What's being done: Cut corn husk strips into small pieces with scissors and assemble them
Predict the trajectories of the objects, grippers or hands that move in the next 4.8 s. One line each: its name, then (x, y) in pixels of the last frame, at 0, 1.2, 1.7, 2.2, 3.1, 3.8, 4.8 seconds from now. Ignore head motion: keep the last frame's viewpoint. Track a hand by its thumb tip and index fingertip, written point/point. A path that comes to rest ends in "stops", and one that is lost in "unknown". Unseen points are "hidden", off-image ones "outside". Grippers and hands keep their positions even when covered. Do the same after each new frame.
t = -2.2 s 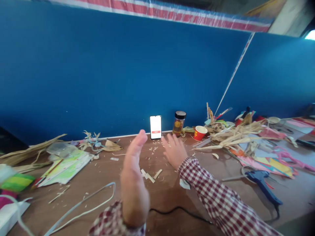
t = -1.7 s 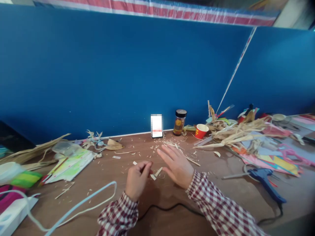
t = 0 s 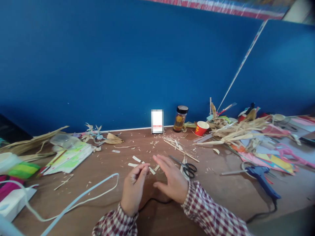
left hand: (147, 169)/(149, 165) (142, 163)/(143, 160) (168, 174)/(169, 179) (125, 155)/(126, 154) (149, 159)/(150, 159) (144, 156)/(146, 156) (165, 176)/(163, 162)
right hand: (157, 184)/(154, 157) (204, 147)/(176, 141) (194, 148)/(166, 147) (207, 148)/(180, 145) (190, 150)/(168, 150) (187, 154)/(169, 156) (160, 156)/(154, 157)

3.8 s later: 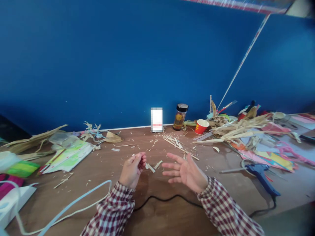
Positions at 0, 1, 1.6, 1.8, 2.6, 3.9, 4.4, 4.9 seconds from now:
left hand: (143, 154)/(145, 154) (164, 174)/(163, 160) (149, 159)/(149, 155) (153, 161)/(149, 150) (145, 160)/(148, 154) (135, 157)/(140, 157) (129, 157)/(136, 158) (131, 158)/(135, 155)
right hand: (186, 152)/(168, 154) (159, 154)/(153, 155) (172, 154)/(169, 149) (162, 159)/(159, 153) (185, 133)/(185, 139) (180, 135)/(180, 123) (161, 149)/(162, 152) (195, 118)/(193, 116)

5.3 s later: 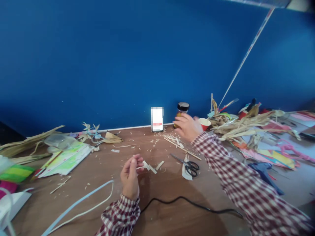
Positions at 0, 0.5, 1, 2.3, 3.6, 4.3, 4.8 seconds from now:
black-handled scissors: (188, 166) (188, 166) (188, 166) (188, 166) (163, 157) (155, 173) (153, 173)
short pale corn husk strip: (135, 158) (135, 158) (135, 158) (138, 159) (136, 152) (144, 158) (143, 157)
left hand: (135, 160)/(138, 156) (151, 167)/(154, 163) (128, 157)/(130, 150) (135, 161)/(140, 157) (137, 154)/(135, 150) (145, 159)/(142, 155) (145, 158)/(142, 155)
right hand: (176, 123)/(174, 129) (176, 138)/(152, 143) (158, 162)/(156, 161) (164, 157)/(159, 155) (159, 161)/(158, 151) (152, 176)/(149, 172) (153, 176)/(149, 174)

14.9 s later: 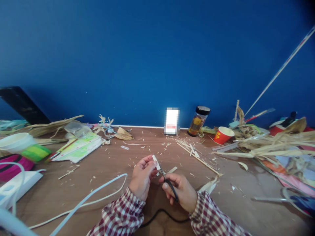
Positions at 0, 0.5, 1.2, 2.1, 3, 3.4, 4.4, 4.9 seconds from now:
black-handled scissors: (166, 180) (167, 177) (167, 178) (179, 163) (174, 168) (177, 166) (167, 178) (166, 179)
short pale corn husk strip: (156, 163) (155, 162) (159, 164) (161, 169) (165, 172) (168, 167) (156, 160) (156, 160)
left hand: (158, 162)/(153, 157) (156, 161)/(153, 156) (159, 164)/(155, 157) (163, 168)/(161, 160) (163, 166)/(160, 158) (169, 171)/(167, 169) (159, 163)/(156, 160) (159, 162)/(155, 159)
right hand: (163, 183)/(160, 183) (165, 181)/(161, 180) (164, 182)/(161, 183) (171, 172)/(171, 159) (167, 178)/(167, 167) (170, 173)/(171, 164) (165, 183)/(161, 181) (164, 185)/(160, 182)

